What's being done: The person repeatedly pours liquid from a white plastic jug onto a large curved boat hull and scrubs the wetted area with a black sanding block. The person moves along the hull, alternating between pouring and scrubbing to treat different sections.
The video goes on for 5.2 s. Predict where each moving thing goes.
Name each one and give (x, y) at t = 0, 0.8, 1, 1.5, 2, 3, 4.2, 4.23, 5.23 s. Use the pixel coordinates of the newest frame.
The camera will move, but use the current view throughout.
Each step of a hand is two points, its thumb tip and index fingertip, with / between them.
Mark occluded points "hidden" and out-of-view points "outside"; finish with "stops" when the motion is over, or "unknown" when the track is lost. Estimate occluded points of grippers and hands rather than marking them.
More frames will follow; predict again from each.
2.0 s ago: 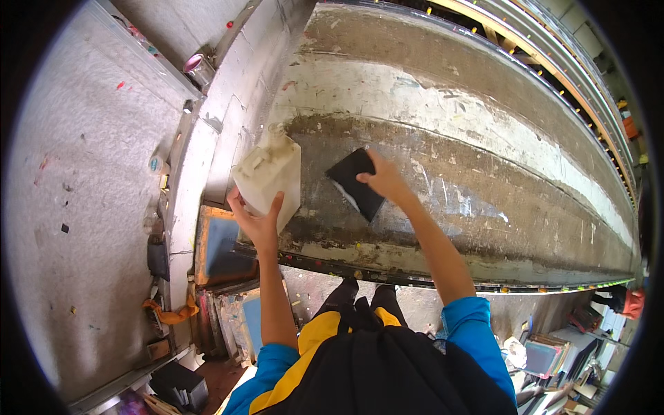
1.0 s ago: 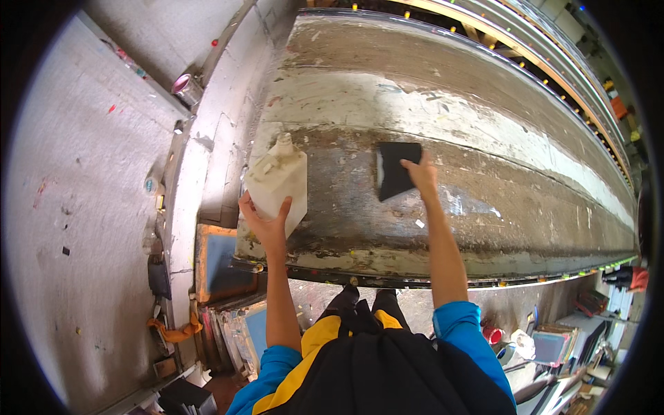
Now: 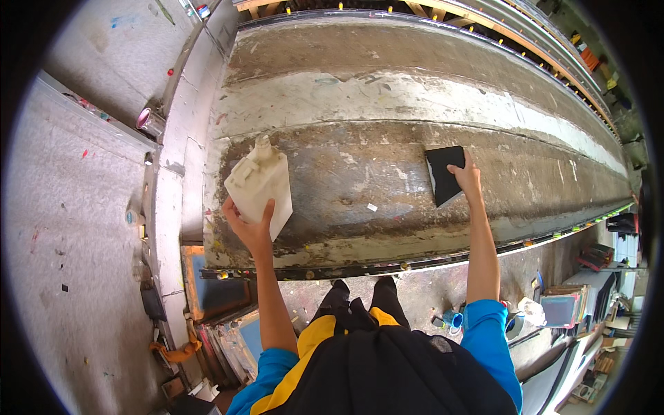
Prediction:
white plastic jug: (259, 187) (303, 217) (309, 210) (310, 183) (301, 182) (275, 195) (233, 224) (232, 225) (237, 236)
flat black scraper pad: (445, 174) (419, 176) (458, 169) (406, 205) (410, 195) (420, 201) (314, 226) (311, 223) (334, 217)
left hand: (272, 200)/(237, 193) (320, 229)/(279, 230) (325, 223)/(285, 222) (321, 200)/(283, 187) (311, 200)/(274, 184) (287, 208)/(252, 200) (248, 235)/(215, 236) (247, 236)/(214, 236) (250, 245)/(216, 246)
right hand: (446, 165)/(459, 150) (432, 186)/(425, 169) (462, 170)/(464, 150) (418, 224)/(411, 208) (428, 211)/(419, 198) (431, 216)/(428, 202) (329, 238)/(321, 225) (330, 235)/(323, 220) (350, 227)/(346, 215)

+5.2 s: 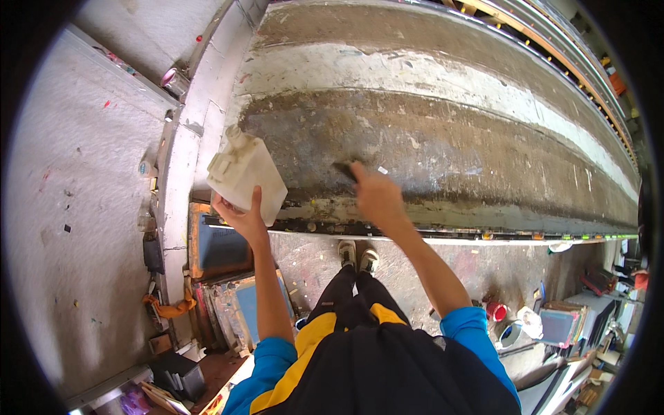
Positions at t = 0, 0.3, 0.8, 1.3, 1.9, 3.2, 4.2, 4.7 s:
white plastic jug: (247, 176) (235, 182) (213, 157) (199, 160) (210, 160) (237, 170) (230, 176) (218, 172)
flat black scraper pad: (347, 172) (371, 163) (331, 166) (313, 182) (306, 187) (381, 178) (345, 166) (331, 157)
left hand: (259, 186)/(225, 185) (245, 189)/(216, 190) (219, 169)/(194, 165) (205, 170)/(184, 168) (214, 170)/(193, 166) (242, 184)/(237, 155) (238, 187)/(244, 167) (228, 180)/(227, 160)
right hand: (362, 185)/(359, 171) (380, 179)/(374, 160) (350, 188)/(332, 170) (333, 201)/(313, 182) (325, 206)/(307, 186) (384, 171)/(413, 164) (348, 161)/(376, 156) (332, 153)/(362, 146)

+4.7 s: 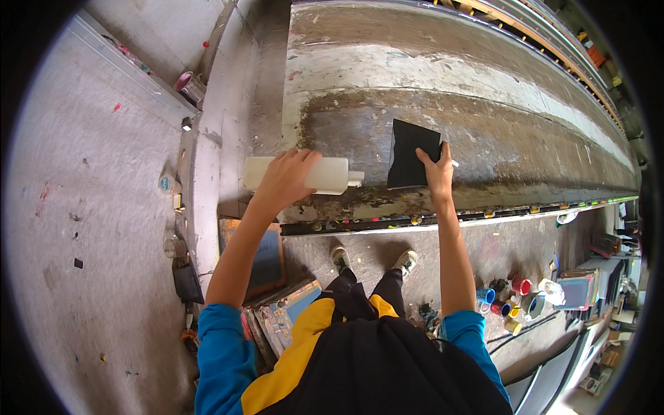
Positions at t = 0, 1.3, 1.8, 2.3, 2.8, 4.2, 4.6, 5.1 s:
white plastic jug: (301, 174) (238, 166) (260, 157) (237, 162) (264, 155) (393, 139) (415, 133) (419, 131)
flat black scraper pad: (413, 154) (326, 169) (441, 163) (361, 166) (380, 163) (509, 168) (468, 157) (483, 147)
left hand: (313, 183)/(314, 159) (248, 180)/(217, 167) (267, 172)/(235, 160) (246, 176)/(215, 168) (273, 171)/(241, 157) (401, 154)/(370, 136) (422, 150)/(394, 127) (425, 144)/(398, 122)
right hand: (418, 149)/(438, 142) (338, 180)/(336, 165) (439, 156)/(456, 141) (363, 156)/(388, 142) (387, 156)/(410, 140) (511, 159)/(522, 148) (474, 151)/(485, 138) (489, 163)/(495, 146)

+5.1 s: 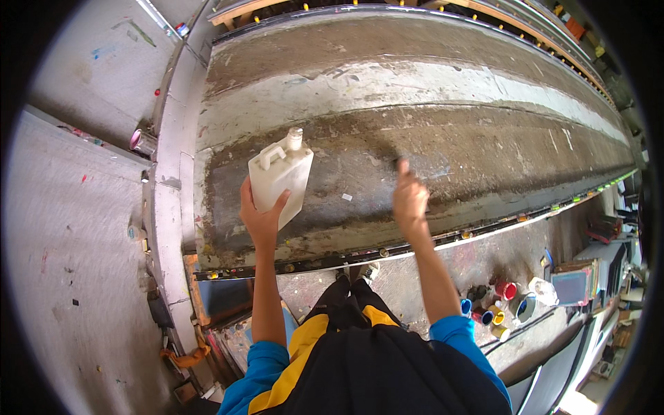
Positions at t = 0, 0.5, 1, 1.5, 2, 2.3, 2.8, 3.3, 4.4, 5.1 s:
white plastic jug: (280, 179) (269, 174) (276, 161) (261, 165) (215, 163) (184, 172) (176, 180) (185, 180) (196, 166) (198, 169)
flat black scraper pad: (397, 166) (407, 167) (408, 159) (397, 154) (321, 141) (322, 125) (282, 146) (258, 151) (330, 143) (268, 167)
left hand: (287, 191)/(257, 176) (285, 176)/(265, 152) (293, 162)/(285, 140) (274, 163)/(266, 143) (222, 167)/(201, 158) (190, 177)/(171, 175) (182, 185)/(163, 184) (192, 185)/(173, 184) (202, 172)/(182, 168) (205, 176)/(182, 174)
right hand: (408, 183)/(414, 162) (410, 161)/(432, 145) (412, 154)/(436, 143) (402, 149)/(424, 138) (325, 131)/(341, 109) (323, 138)/(327, 117) (280, 138)/(294, 120) (263, 147)/(263, 125) (336, 143)/(343, 124) (278, 169)/(276, 154)

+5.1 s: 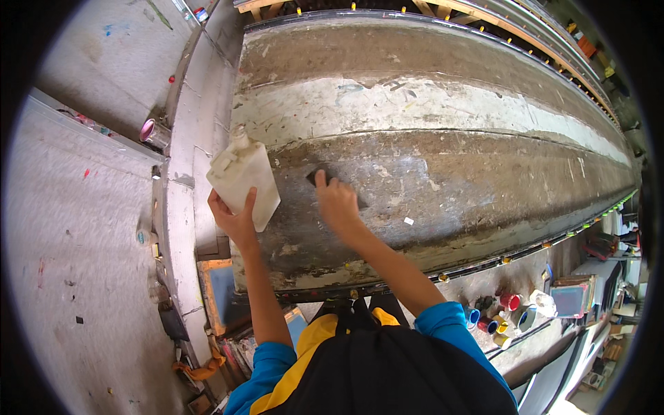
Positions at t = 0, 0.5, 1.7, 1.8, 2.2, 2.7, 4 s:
white plastic jug: (244, 181) (295, 179) (323, 180) (305, 186) (272, 209) (320, 182) (407, 183)
flat black scraper pad: (322, 182) (459, 167) (458, 164) (413, 167) (341, 176) (494, 178) (471, 209)
left hand: (254, 190)/(221, 184) (306, 189)/(267, 181) (336, 189)/(296, 182) (320, 196)/(280, 191) (289, 215)/(253, 215) (331, 193)/(294, 185) (413, 197)/(387, 170)
right hand: (333, 185)/(333, 168) (464, 157)/(471, 145) (460, 160)/(473, 144) (416, 160)/(430, 143) (340, 166)/(359, 148) (489, 170)/(503, 159) (476, 202)/(493, 189)

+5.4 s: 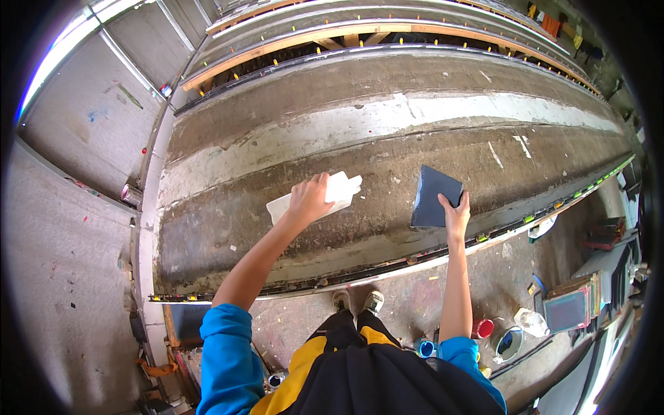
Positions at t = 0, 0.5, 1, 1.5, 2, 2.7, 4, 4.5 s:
white plastic jug: (314, 199) (273, 211) (303, 221) (231, 209) (182, 217) (182, 223) (201, 219) (213, 212)
flat black scraper pad: (435, 197) (415, 188) (417, 195) (357, 183) (265, 199) (267, 200) (266, 195) (357, 173)
left hand: (332, 202)/(325, 179) (291, 208)/(278, 191) (322, 215)/(305, 199) (234, 207)/(215, 200) (185, 220)/(170, 216) (185, 226)/(170, 224) (204, 222)/(187, 221) (216, 216)/(198, 213)
right hand: (442, 194)/(456, 191) (422, 184)/(434, 182) (417, 190)/(436, 176) (360, 195)/(364, 177) (265, 200)/(270, 178) (267, 193)/(278, 174) (263, 188)/(273, 173) (358, 165)/(371, 150)

